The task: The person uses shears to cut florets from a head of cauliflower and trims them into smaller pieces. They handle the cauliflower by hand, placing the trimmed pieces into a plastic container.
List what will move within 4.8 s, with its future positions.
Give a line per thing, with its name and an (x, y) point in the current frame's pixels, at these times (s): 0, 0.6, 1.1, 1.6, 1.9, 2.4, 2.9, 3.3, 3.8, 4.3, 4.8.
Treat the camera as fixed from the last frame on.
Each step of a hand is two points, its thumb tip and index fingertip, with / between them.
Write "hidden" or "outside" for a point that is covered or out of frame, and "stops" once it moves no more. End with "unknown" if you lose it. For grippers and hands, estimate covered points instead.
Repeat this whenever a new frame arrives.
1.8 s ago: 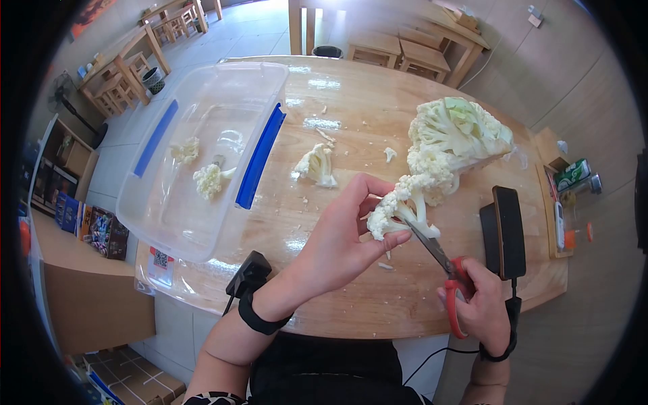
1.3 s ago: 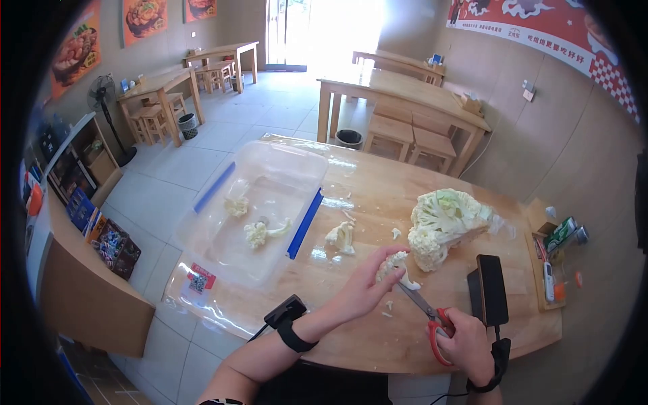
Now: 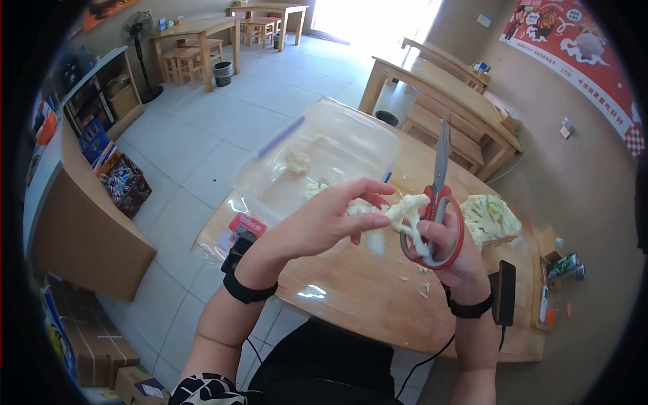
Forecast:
red-handled kitchen shears: (438, 197) (508, 259) (503, 284) (478, 282) (467, 284) (455, 281) (447, 289) (491, 275) (509, 281) (477, 309) (468, 306)
fan-shaped cauliflower floret: (399, 214) (399, 214) (408, 220) (417, 225) (422, 228) (449, 237) (438, 251) (451, 261) (473, 273) (472, 250) (470, 253)
left hand: (386, 218)/(390, 191) (426, 266)/(440, 246) (444, 230)/(447, 213) (402, 226)/(406, 195) (423, 243)/(425, 221) (449, 229)/(447, 215) (439, 244)/(437, 236) (446, 276)/(463, 238) (459, 287)/(477, 250) (465, 267)/(467, 233) (464, 270)/(471, 236)
right hand: (422, 222)/(424, 211) (492, 263)/(491, 265) (486, 293)/(489, 288) (462, 295)/(465, 290) (455, 295)/(458, 290) (442, 295)/(454, 281) (440, 295)/(439, 305) (471, 288)/(476, 281) (470, 285)/(483, 276) (462, 322)/(476, 306) (457, 318)/(466, 308)

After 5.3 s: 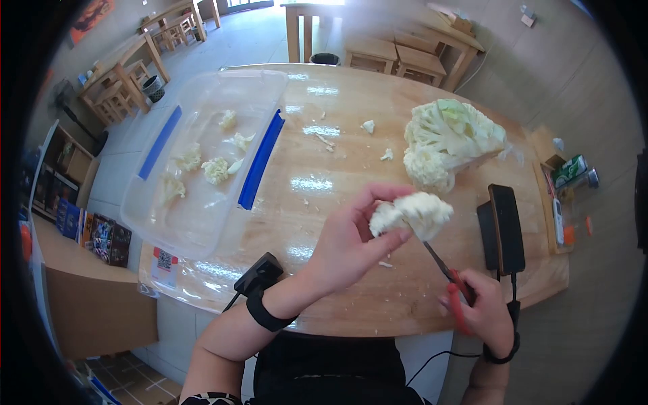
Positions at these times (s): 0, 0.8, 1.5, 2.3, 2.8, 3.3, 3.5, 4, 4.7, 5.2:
red-handled kitchen shears: (452, 278) (488, 213) (444, 300) (429, 314) (484, 286) (464, 242) (462, 217) (442, 202) (434, 214) (429, 176)
fan-shaped cauliflower floret: (411, 216) (428, 228) (399, 238) hidden hidden hidden hidden hidden hidden hidden
large cauliflower floret: hidden hidden hidden hidden hidden (424, 164) (424, 167) (415, 159) (401, 235) (417, 235)
left hand: (408, 238)/(410, 190) (245, 187)/(230, 124) (407, 271)/(405, 199) (217, 136)/(192, 98) (457, 192)/(451, 134) (430, 176)/(422, 148) (426, 178)/(420, 145) (416, 171)/(406, 142) (387, 279)/(444, 227) (341, 219)/(371, 192)
right hand: (442, 297)/(454, 289) (440, 251)/(451, 215) (427, 331)/(446, 298) (425, 338)/(438, 323) (473, 307)/(465, 299) (464, 255)/(453, 268) (462, 223)/(454, 246) (433, 207)/(435, 231) (426, 235)/(412, 222) (441, 227)/(408, 199)

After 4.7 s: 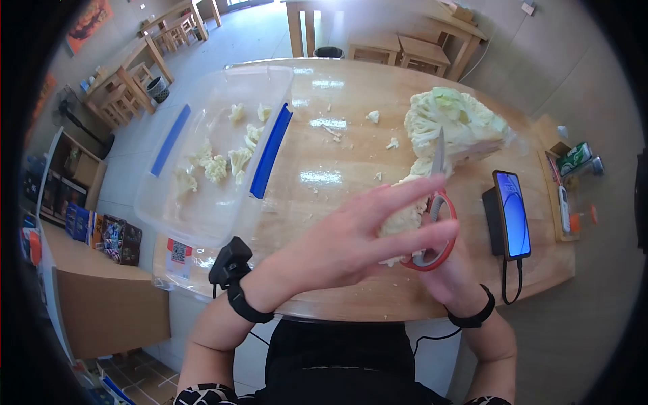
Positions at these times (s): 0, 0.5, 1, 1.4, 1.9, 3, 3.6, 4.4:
red-handled kitchen shears: (436, 197) (431, 162) (446, 181) (453, 183) (459, 209) (418, 241) (431, 193) (440, 185)
large cauliflower floret: (405, 218) (421, 218) (404, 226) (407, 230) (347, 193) (347, 189) (369, 206) (363, 199)
left hand: (393, 260)/(444, 207) (347, 202)/(376, 178) (389, 277)/(381, 181) (388, 274)/(380, 182) (338, 191)/(354, 172) (342, 205)/(335, 163) (358, 215)/(361, 184) (367, 219)/(359, 163)
right hand: (429, 218)/(416, 206) (443, 209)/(412, 185) (447, 203)/(410, 188) (458, 202)/(410, 192) (435, 232)/(443, 215) (414, 265)/(429, 252) (385, 229)/(412, 196) (407, 219)/(421, 199)

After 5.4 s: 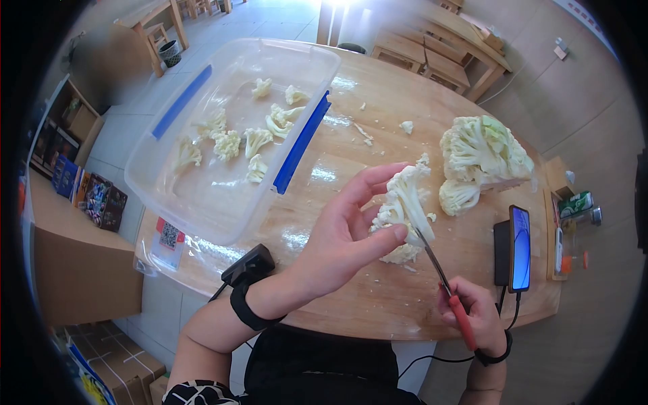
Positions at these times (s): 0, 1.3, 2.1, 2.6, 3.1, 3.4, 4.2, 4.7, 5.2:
red-handled kitchen shears: (450, 294) (529, 248) (430, 174) (538, 252) (488, 286) (472, 293) (465, 282) (454, 283) (471, 229)
large cauliflower floret: (404, 206) (448, 257) (351, 211) hidden hidden hidden hidden hidden hidden
wedge-shaped cauliflower chunk: (402, 252) (402, 252) (402, 252) (402, 252) (423, 199) (433, 222) (429, 215) (427, 222) (436, 233)
left hand: (407, 229)/(399, 163) (410, 299)/(444, 233) (233, 256)/(228, 221) (352, 298)/(376, 262) (424, 192)/(430, 179) (427, 213)/(440, 190) (421, 200)/(434, 189) (442, 250)/(434, 195) (446, 275)/(440, 204)
right hand: (434, 320)/(442, 301) (451, 281)/(478, 234) (376, 240)/(388, 203) (494, 266)/(504, 251) (472, 303)/(482, 290) (453, 314)/(473, 295) (455, 307)/(474, 287) (454, 302)/(462, 292) (444, 263)/(470, 225)

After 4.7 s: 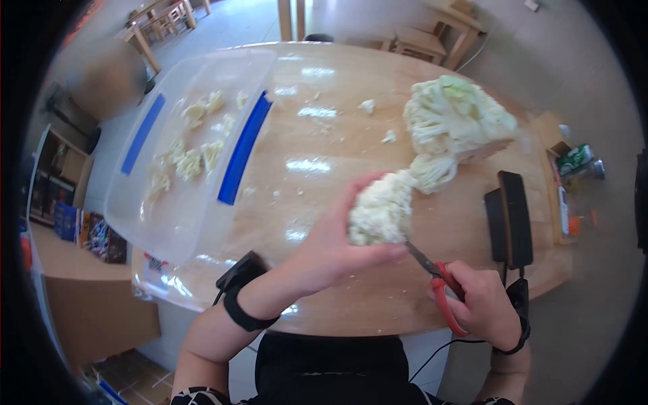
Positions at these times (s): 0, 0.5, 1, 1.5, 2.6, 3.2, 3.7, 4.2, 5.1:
red-handled kitchen shears: (435, 271) (438, 211) (461, 191) (451, 271) (431, 277) (485, 228) (487, 209) (474, 251) (513, 314)
wedge-shaped cauliflower chunk: (382, 211) (375, 221) (364, 208) (369, 187) (380, 196) (399, 224) (409, 215) hidden hidden
thick-stemmed cauliflower floret: hidden hidden (418, 202) hidden hidden hidden hidden (387, 216) (387, 216)
left hand: (402, 241)/(388, 178) (409, 270)/(399, 186) (385, 236)/(373, 165) (367, 217)/(354, 128) (383, 227)/(386, 151) (388, 253)/(404, 185) (378, 244)/(409, 178) (306, 255)/(310, 184) (397, 330)/(396, 323)
right hand: (437, 293)/(446, 281) (408, 256)/(435, 206) (428, 219)/(445, 201) (434, 302)/(454, 277) (421, 304)/(430, 287) (429, 284)/(456, 250) (429, 244)/(453, 216) (431, 267)/(438, 239) (481, 323)/(493, 316)

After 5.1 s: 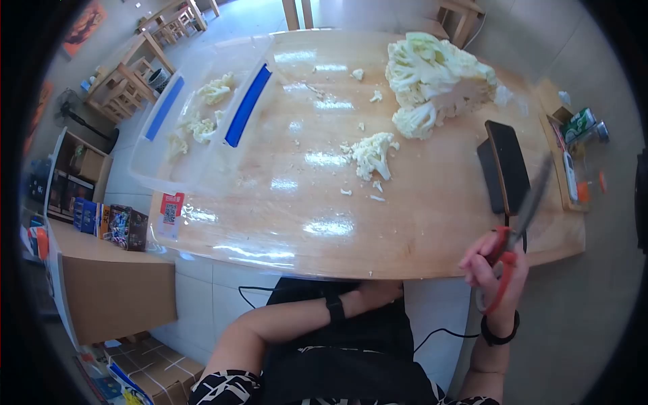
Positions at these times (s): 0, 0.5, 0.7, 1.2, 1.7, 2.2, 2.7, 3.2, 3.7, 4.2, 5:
red-handled kitchen shears: (509, 246) (367, 140) (396, 126) (445, 136) (472, 130) (457, 166) (408, 216) (427, 218) (463, 122) (450, 136) (408, 203)
thick-stemmed cauliflower floret: (373, 155) (358, 157) (375, 145) (403, 179) (423, 148) (338, 111) (327, 106) (320, 102) (418, 139) (364, 126) (345, 108)
small cauliflower floret: hidden hidden hidden hidden hidden hidden hidden hidden (341, 142) (315, 139) (301, 138)
left hand: (402, 295)/(401, 288) (367, 299)/(381, 288) (343, 215)/(351, 210) (390, 198)/(393, 164) (405, 186)/(409, 159) (322, 118)/(330, 99) (314, 127)/(320, 72) (318, 118)/(321, 79) (349, 154)/(357, 103) (344, 133)/(346, 116) (329, 126)/(323, 102)
right hand: (474, 256)/(486, 249) (379, 167)/(390, 147) (397, 154)/(408, 143) (434, 159)/(437, 149) (437, 147)/(443, 147) (422, 194)/(441, 170) (383, 249)/(404, 223) (407, 246)/(423, 241) (417, 150)/(431, 132) (421, 156)/(431, 149) (387, 230)/(399, 215)

